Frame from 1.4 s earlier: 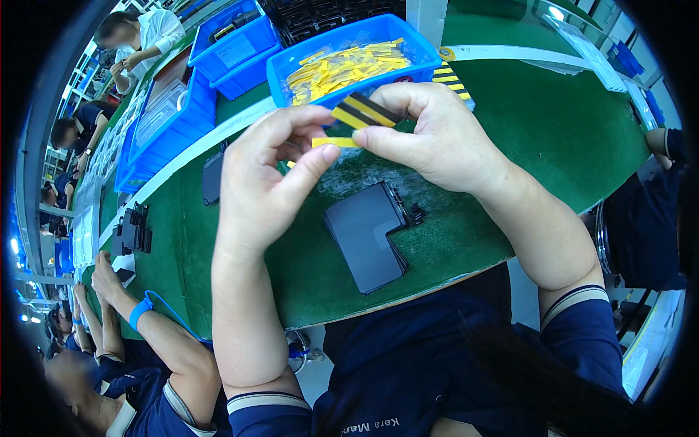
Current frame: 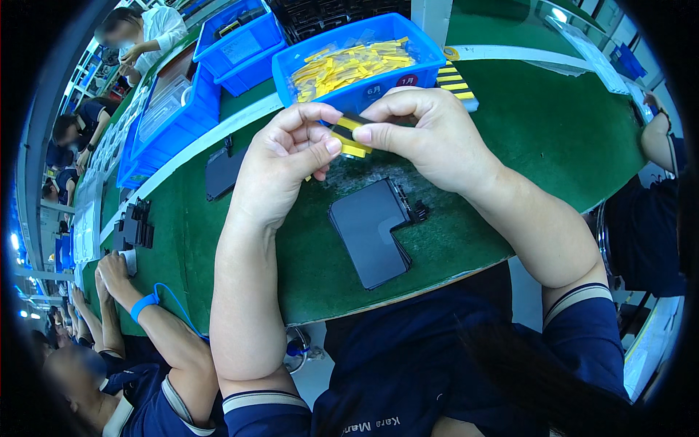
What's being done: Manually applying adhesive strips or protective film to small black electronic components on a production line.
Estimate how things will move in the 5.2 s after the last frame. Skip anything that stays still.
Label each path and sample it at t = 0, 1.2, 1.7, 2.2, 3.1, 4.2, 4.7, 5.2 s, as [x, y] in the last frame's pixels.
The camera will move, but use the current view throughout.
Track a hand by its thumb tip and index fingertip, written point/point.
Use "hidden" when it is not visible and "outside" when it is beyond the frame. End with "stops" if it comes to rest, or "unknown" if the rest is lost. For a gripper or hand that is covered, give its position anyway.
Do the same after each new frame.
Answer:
short yellow and black adhesive strip sheet: [352, 131] [375, 102] [376, 118] [372, 120] [356, 109] [366, 84] [358, 93] [355, 102]
black L-shaped plastic panel: [369, 231] [392, 228] [377, 179] [377, 179] [365, 164] [361, 151] stops
yellow backing strip: hidden hidden hidden hidden [347, 115] [337, 106] [338, 108] [325, 108]
left hand: [338, 139]/[336, 124] [390, 199]/[395, 172] [349, 143]/[360, 112] [351, 144]/[362, 115] [333, 134]/[336, 104] [318, 127]/[317, 100] [321, 128]/[320, 99] [324, 130]/[322, 99]
right hand: [361, 134]/[362, 128] [381, 102]/[373, 93] [384, 115]/[379, 100] [384, 117]/[382, 99] [396, 120]/[394, 115] [385, 97]/[389, 77] [379, 104]/[384, 89] [372, 111]/[365, 100]

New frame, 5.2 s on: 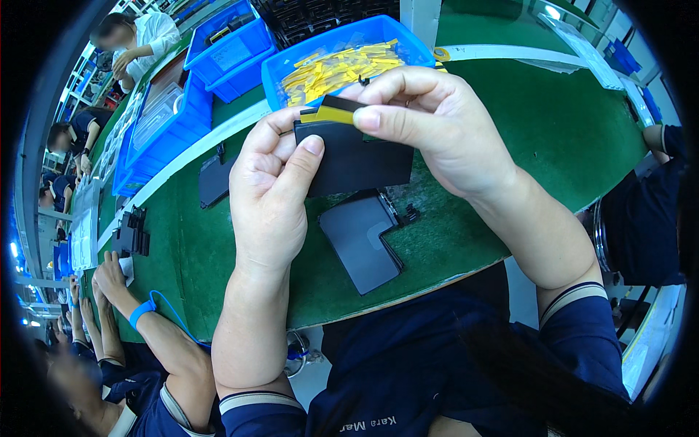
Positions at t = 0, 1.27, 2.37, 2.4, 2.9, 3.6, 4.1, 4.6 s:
short yellow and black adhesive strip sheet: [341, 109] [347, 98] [354, 125] [353, 125] [348, 150] [350, 119] [358, 138] [358, 144]
black L-shaped plastic panel: [349, 158] [347, 158] [220, 177] stops
black L-shaped plastic panel: [359, 239] [359, 239] [359, 239] [359, 239] [359, 239] [376, 235] [359, 192] [362, 195]
yellow backing strip: [312, 116] [326, 115] [329, 144] [332, 146] [358, 169] hidden hidden hidden
left hand: [312, 138]/[310, 106] [310, 136]/[306, 107] [290, 140]/[282, 115] [312, 148]/[308, 120] [335, 155]/[331, 124] [387, 278]/[376, 173] [348, 162]/[350, 140] [346, 158]/[348, 134]
right hand: [358, 118]/[351, 106] [369, 109]/[373, 96] [359, 143]/[372, 140] [356, 146]/[371, 145] [353, 143]/[350, 133] [364, 115]/[363, 106] [365, 122]/[356, 117] [367, 129]/[361, 121]

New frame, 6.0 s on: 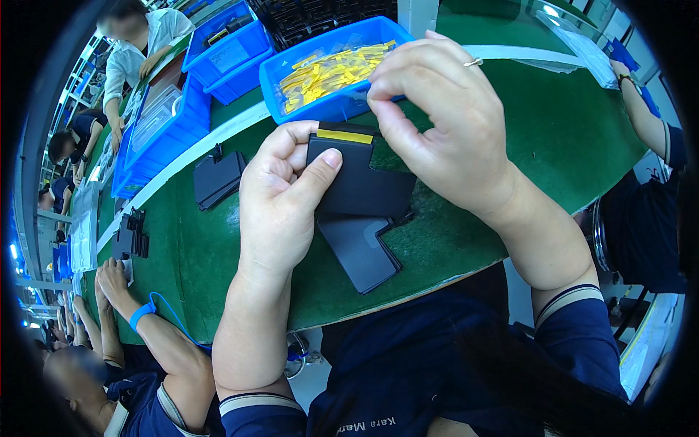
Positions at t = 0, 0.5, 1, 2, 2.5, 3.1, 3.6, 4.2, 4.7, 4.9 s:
long yellow and black adhesive strip sheet: [441, 84] [441, 84] [441, 84] [441, 84] [441, 84] [441, 84] [443, 81] [351, 84] [407, 53] [395, 67]
black L-shaped plastic panel: [356, 178] [346, 172] [344, 164] [329, 162] [211, 177] stops
yellow backing strip: [344, 137] [328, 130] [323, 122] [329, 140] [326, 137] [291, 164] hidden hidden hidden hidden
left hand: [332, 149]/[328, 123] [328, 152]/[313, 113] [316, 140]/[308, 110] [306, 139]/[292, 116] [186, 140]/[175, 137] [292, 164]/[289, 157] [298, 153]/[287, 146] [340, 142]/[325, 117] [285, 154]/[282, 142] [291, 167]/[280, 146]
right hand: [385, 99]/[387, 94] [364, 144]/[365, 133] [371, 110]/[370, 102] [366, 144]/[377, 141] [362, 138]/[367, 138] [388, 69]/[393, 68] [434, 68]/[454, 74] [363, 81]/[357, 92] [377, 63]/[381, 68] [365, 82]/[369, 80]

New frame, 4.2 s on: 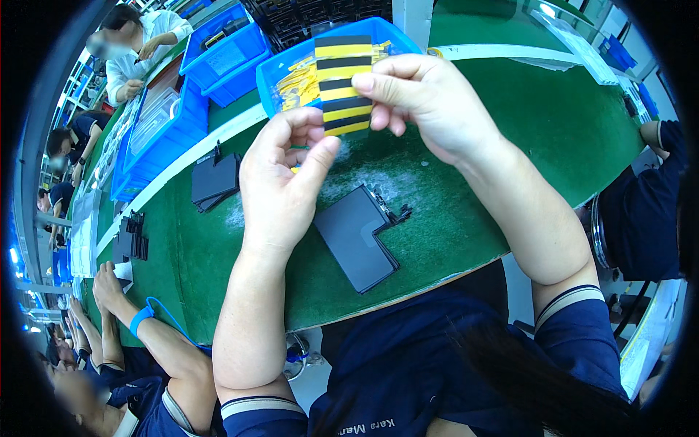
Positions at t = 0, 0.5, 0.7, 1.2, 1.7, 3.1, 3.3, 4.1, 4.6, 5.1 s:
long yellow and black adhesive strip sheet: [345, 85] [400, 54] [388, 68] [381, 82] [354, 121] [366, 114] [358, 182] [367, 110] [368, 153] [367, 108]
black L-shaped plastic panel: [355, 236] [355, 236] [355, 236] [359, 227] [353, 187] [344, 179] [315, 176] [332, 166] [332, 169] [214, 175]
yellow backing strip: hidden hidden hidden hidden hidden [326, 131] [316, 122] [310, 120] [320, 127] [325, 126]
left hand: [335, 143]/[321, 118] [282, 156]/[279, 144] [288, 168]/[277, 148] [369, 219]/[352, 164] [331, 153]/[330, 130] [313, 146]/[317, 123] [304, 141]/[305, 113] [300, 137]/[297, 112] [322, 145]/[305, 122] [172, 148]/[165, 142]
right hand: [358, 82]/[352, 93] [371, 64]/[375, 69] [359, 84]/[364, 81] [358, 99]/[352, 77] [351, 130]/[348, 107] [367, 123]/[365, 112] [363, 134]/[354, 127] [368, 113]/[366, 97] [363, 130]/[370, 116] [353, 129]/[358, 121]

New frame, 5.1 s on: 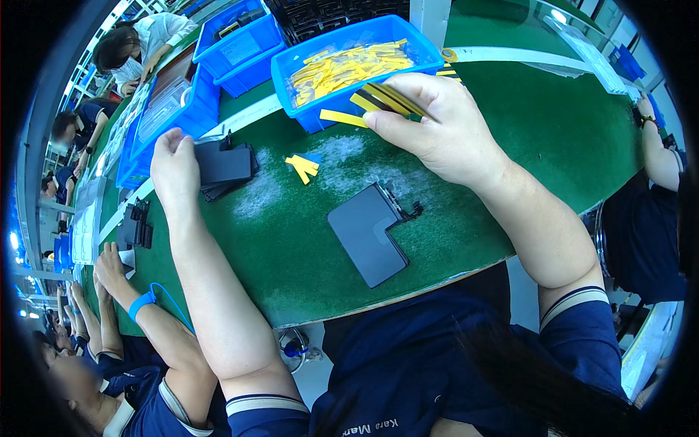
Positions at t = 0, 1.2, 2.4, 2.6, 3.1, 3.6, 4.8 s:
long yellow and black adhesive strip sheet: [388, 102] [409, 70] [386, 123] [380, 116] [406, 92] [387, 113] [359, 135]
black L-shaped plastic panel: [366, 232] [366, 232] [362, 167] [363, 170] [359, 170] [375, 181] [365, 174]
yellow backing strip: [343, 118] [315, 151] hidden hidden hidden hidden hidden
left hand: [183, 135]/[175, 129] [306, 146]/[306, 132] [340, 138]/[339, 110] [339, 139]/[341, 113] [332, 135]/[332, 109] [353, 147]/[354, 119] [330, 138]/[336, 113]
right hand: [371, 122]/[375, 115] [384, 84]/[378, 68] [385, 133]/[377, 119] [385, 118]/[387, 106] [391, 103]/[384, 75] [381, 121]/[372, 98] [389, 129]/[383, 118]

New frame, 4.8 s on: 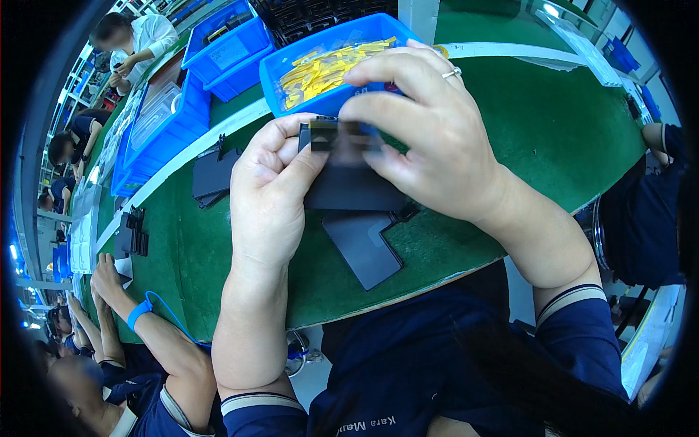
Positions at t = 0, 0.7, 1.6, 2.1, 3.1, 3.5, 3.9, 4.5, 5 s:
long yellow and black adhesive strip sheet: [345, 137] [357, 128] [370, 122] [372, 103] [371, 132] [383, 73] [362, 103] stops
black L-shaped plastic panel: [349, 178] [352, 167] [347, 159] [212, 165] [208, 179] stops
yellow backing strip: hidden [328, 122] [322, 118] [327, 129] [360, 185] [319, 158] [359, 177] [327, 156] [304, 141]
left hand: [316, 141]/[321, 115] [325, 143]/[319, 107] [323, 138]/[312, 109] [173, 140]/[179, 135] [345, 166]/[337, 121] [305, 146]/[302, 128] [349, 184]/[333, 151] [382, 207]/[366, 173] [287, 153]/[291, 144]
right hand: [376, 130]/[369, 119] [371, 134]/[366, 124] [365, 125]/[379, 114] [364, 127]/[358, 100] [357, 184]/[350, 153] [368, 90]/[356, 70] [362, 113]/[356, 89] [363, 115]/[357, 93] [363, 116]/[355, 96]

